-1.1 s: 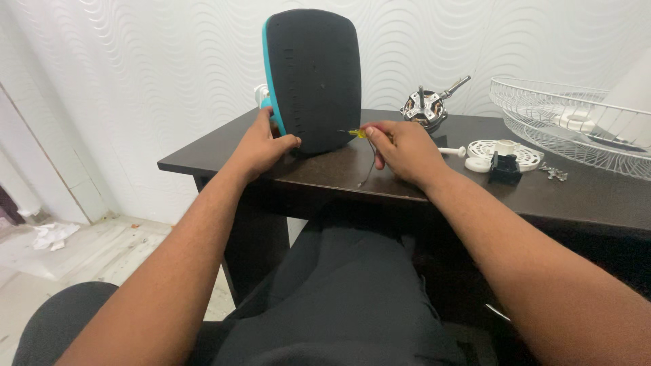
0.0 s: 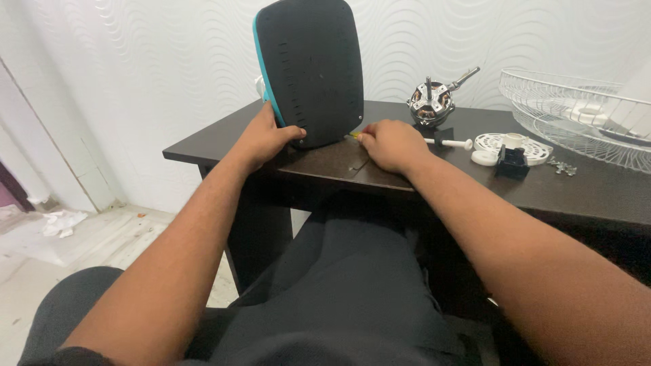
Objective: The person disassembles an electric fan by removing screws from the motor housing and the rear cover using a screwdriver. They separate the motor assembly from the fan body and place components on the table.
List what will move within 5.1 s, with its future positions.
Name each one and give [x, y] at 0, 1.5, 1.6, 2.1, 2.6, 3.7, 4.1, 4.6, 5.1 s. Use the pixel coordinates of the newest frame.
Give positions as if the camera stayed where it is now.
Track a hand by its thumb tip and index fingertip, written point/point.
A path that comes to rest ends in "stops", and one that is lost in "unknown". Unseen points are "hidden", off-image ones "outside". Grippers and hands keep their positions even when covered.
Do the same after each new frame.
yellow-handled screwdriver: [358, 136] [343, 131] [344, 131] [340, 137] [342, 137] [333, 140] stops
left hand: [302, 133]/[284, 108] [300, 138]/[294, 121] [301, 140]/[293, 121] [310, 148]/[292, 126] [312, 148]/[291, 122] [310, 152]/[289, 113] [310, 150]/[289, 115] [309, 149]/[289, 115] [306, 145]/[290, 106]
right hand: [362, 138]/[366, 138] [351, 130]/[353, 133] [352, 127]/[354, 129] [349, 132]/[352, 135] [350, 132]/[353, 136] [338, 143]/[339, 133] [337, 137]/[344, 134] [333, 146]/[345, 138] [335, 133]/[346, 133]

